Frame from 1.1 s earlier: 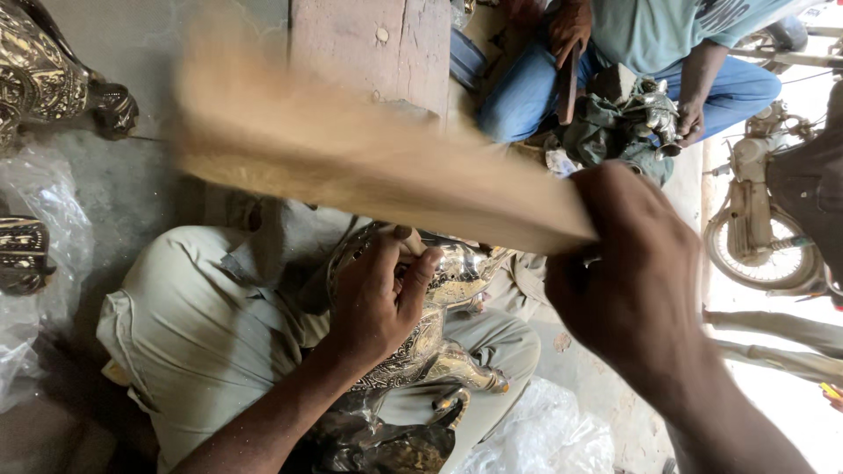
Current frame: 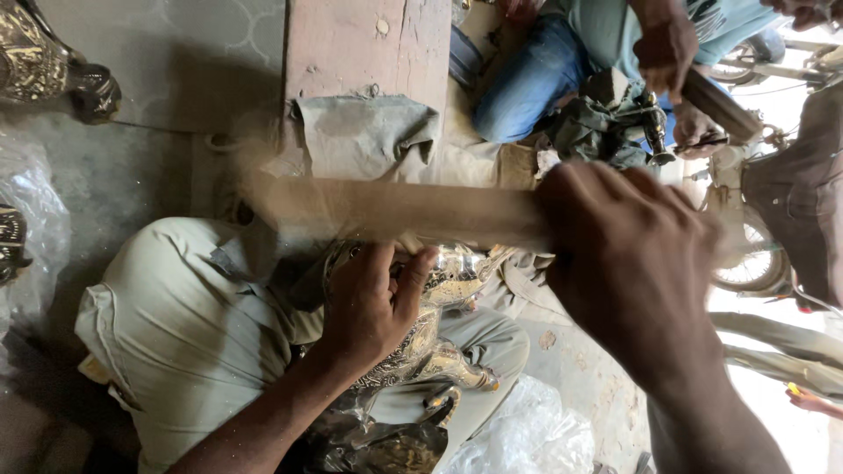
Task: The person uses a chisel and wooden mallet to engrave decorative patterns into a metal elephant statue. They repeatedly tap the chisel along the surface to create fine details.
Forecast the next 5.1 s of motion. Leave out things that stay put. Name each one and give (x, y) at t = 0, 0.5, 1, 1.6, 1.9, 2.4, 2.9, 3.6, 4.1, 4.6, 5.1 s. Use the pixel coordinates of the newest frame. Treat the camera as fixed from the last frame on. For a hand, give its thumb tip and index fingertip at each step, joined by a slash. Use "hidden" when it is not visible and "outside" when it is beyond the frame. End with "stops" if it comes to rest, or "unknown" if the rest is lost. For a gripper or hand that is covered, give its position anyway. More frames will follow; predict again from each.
wooden mallet stick: (487, 217) (498, 211) (469, 201) (391, 163) (538, 222) (555, 166) (539, 211) (528, 161) (556, 209) (497, 137) (519, 164)
small metal chisel: (408, 249) (405, 251) (396, 250) (387, 236) (385, 236) (436, 230) (438, 234) (443, 222) (436, 219) (408, 206) (423, 212)
left hand: (430, 254)/(415, 246) (429, 250)/(411, 244) (423, 247)/(409, 248) (411, 244)/(399, 245) (405, 239)/(392, 240) (459, 240)/(437, 225) (462, 240)/(436, 229) (462, 242)/(444, 221) (455, 233)/(438, 220) (438, 213)/(412, 214) (445, 224)/(423, 224)
right hand: (576, 214)/(563, 205) (552, 195)/(556, 199) (532, 184)/(542, 182) (535, 183)/(524, 174) (571, 219)/(578, 209) (641, 228)/(647, 195) (590, 230)/(582, 202) (595, 228)/(602, 211) (595, 223)/(594, 201) (611, 214)/(625, 188) (586, 183)/(587, 170)

